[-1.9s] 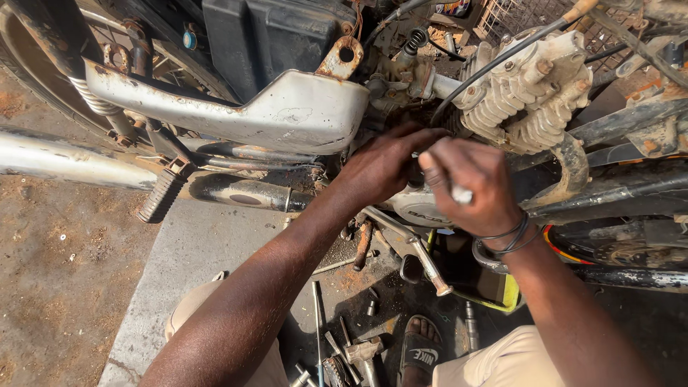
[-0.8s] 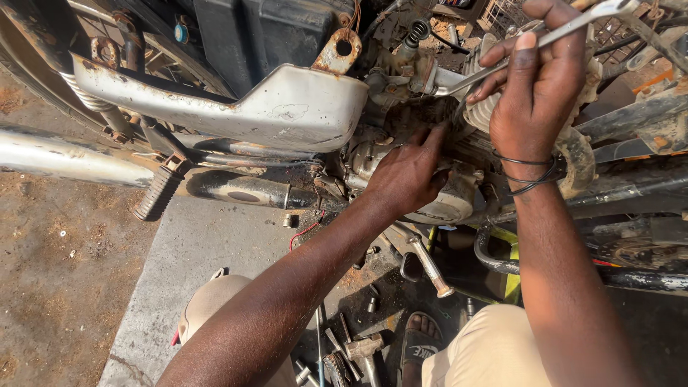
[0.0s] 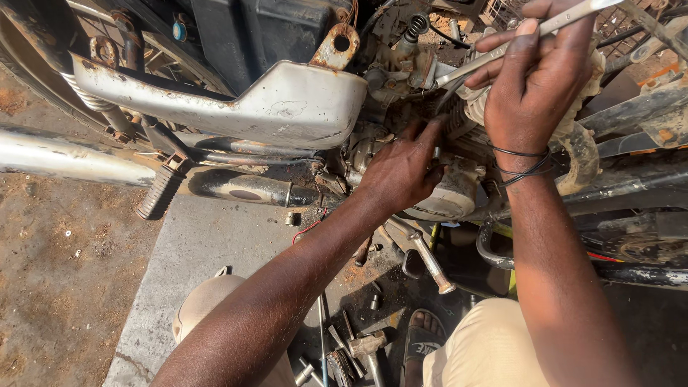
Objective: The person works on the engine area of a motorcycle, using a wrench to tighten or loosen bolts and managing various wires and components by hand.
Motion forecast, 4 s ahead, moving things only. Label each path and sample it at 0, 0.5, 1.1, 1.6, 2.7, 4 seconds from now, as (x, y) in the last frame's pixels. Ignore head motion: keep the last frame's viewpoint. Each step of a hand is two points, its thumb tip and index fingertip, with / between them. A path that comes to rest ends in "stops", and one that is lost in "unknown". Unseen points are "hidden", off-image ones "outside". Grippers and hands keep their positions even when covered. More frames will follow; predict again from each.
silver offset ring wrench: (525, 38) (512, 40) (482, 50) (426, 163) (413, 118) (408, 117)
left hand: (441, 174)/(444, 113) (444, 173)/(447, 114) (445, 172)/(449, 115) (405, 177)/(403, 157) (390, 160)/(384, 152) (392, 157)/(384, 157)
right hand: (531, 27)/(530, 13) (536, 29)/outside (519, 6)/outside (408, 150)/(425, 160) (433, 98)/(443, 68) (432, 93)/(439, 91)

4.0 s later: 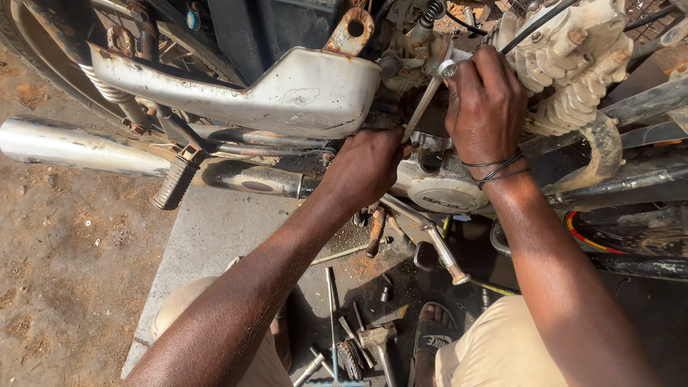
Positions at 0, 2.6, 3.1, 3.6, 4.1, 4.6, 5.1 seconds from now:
silver offset ring wrench: (424, 105) (477, 111) (483, 79) (506, 64) (565, 43) (545, 42) (524, 36)
left hand: (406, 148)/(398, 148) (457, 154)/(452, 146) (442, 142)/(442, 131) (442, 129)/(438, 111) (443, 137)/(435, 102) (470, 184)/(476, 141) (477, 139)/(447, 87)
right hand: (451, 80)/(458, 78) (466, 86)/(470, 77) (450, 128)/(451, 116) (501, 54)/(491, 63) (497, 53)/(488, 64) (514, 47)/(501, 61) (514, 26)/(501, 36)

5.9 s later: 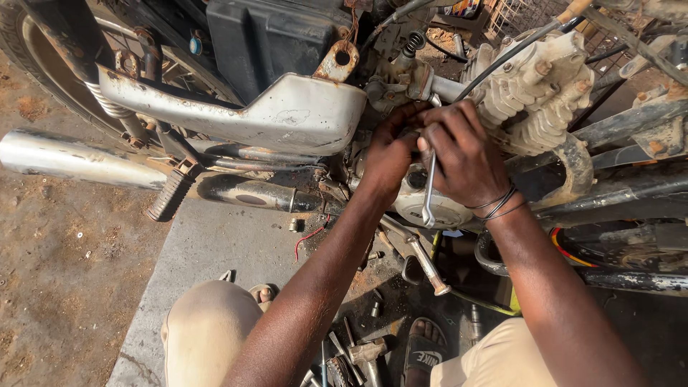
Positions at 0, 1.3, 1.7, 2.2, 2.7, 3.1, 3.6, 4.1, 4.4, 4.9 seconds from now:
silver offset ring wrench: (432, 163) (523, 53) (504, 67) (418, 176) (526, 104) (529, 73) (520, 51) (449, 178) (497, 135) (530, 82)
left hand: (423, 130)/(429, 105) (408, 105)/(430, 105) (405, 107)/(431, 106) (412, 116)/(422, 110) (426, 118)/(428, 107) (432, 119)/(432, 107) (433, 117)/(433, 105) (428, 119)/(435, 109) (435, 124)/(446, 117) (442, 125)/(434, 108)
right hand: (424, 136)/(431, 131) (478, 66)/(468, 68) (461, 77)/(453, 83) (426, 167)/(426, 149) (473, 85)/(479, 89) (467, 73)/(474, 76) (473, 62)/(470, 69) (432, 168)/(437, 163) (456, 104)/(469, 104) (502, 74)/(506, 74)

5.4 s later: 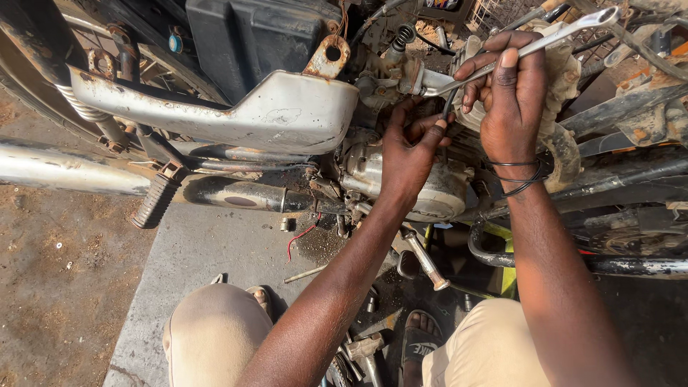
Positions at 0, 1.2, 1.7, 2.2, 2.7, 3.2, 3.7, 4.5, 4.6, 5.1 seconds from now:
silver offset ring wrench: (521, 53) (485, 139) (390, 115) (416, 154) (416, 161) (384, 135) (384, 144) (364, 126) (364, 125) (370, 122)
left hand: (440, 124)/(420, 101) (432, 125)/(441, 119) (418, 142)/(420, 135) (429, 169)/(413, 168) (409, 172)/(402, 171) (422, 153)/(415, 153) (418, 149)/(418, 145) (421, 143)/(415, 148) (422, 143)/(415, 144) (420, 142)/(412, 141)
right hand: (510, 55)/(490, 55) (433, 113)/(439, 126) (435, 130)/(434, 78) (433, 103)/(437, 83) (428, 105)/(431, 98) (428, 101)/(437, 96) (425, 97)/(435, 93) (434, 91)/(437, 82) (434, 87)/(437, 81) (423, 98)/(430, 92)

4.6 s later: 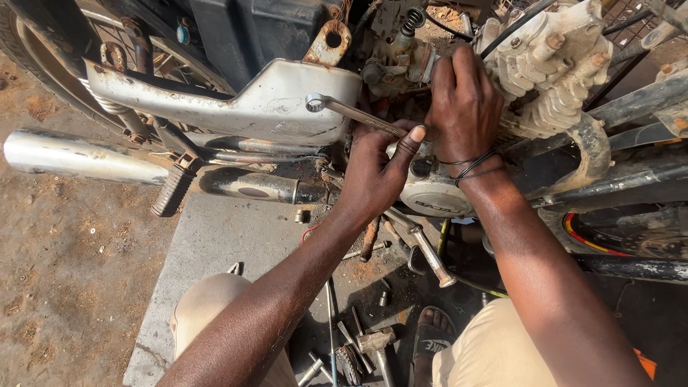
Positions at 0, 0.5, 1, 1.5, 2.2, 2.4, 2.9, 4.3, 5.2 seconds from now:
silver offset ring wrench: (365, 118) (372, 115) (380, 119) (393, 125) (364, 123) (377, 81) (341, 107) (369, 86) (384, 54)
left hand: (423, 137)/(420, 138) (421, 136)/(417, 134) (421, 140)/(414, 144) (424, 149)/(409, 152) (391, 127)/(394, 122) (384, 129)/(394, 122) (381, 82)/(379, 90) (396, 94)/(370, 71) (387, 86)/(359, 72)
right hand: (443, 77)/(445, 72) (430, 90)/(437, 83) (432, 90)/(440, 78) (435, 90)/(443, 72) (422, 92)/(437, 82) (425, 92)/(437, 81) (434, 92)/(446, 81) (436, 90)/(448, 85) (433, 92)/(447, 89)

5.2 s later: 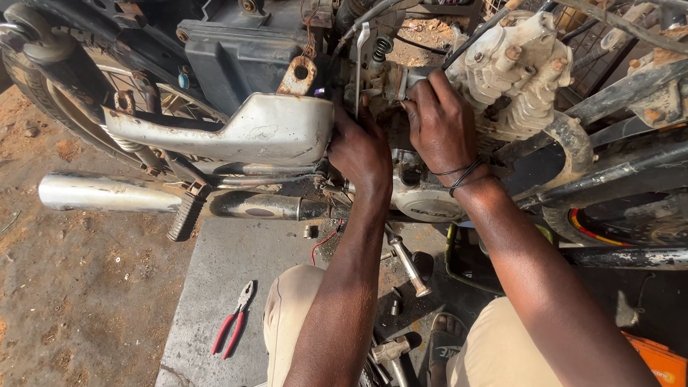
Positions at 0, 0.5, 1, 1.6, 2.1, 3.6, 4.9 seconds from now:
silver offset ring wrench: (358, 75) (355, 69) (352, 72) (355, 69) (336, 70) (326, 73) (342, 74)

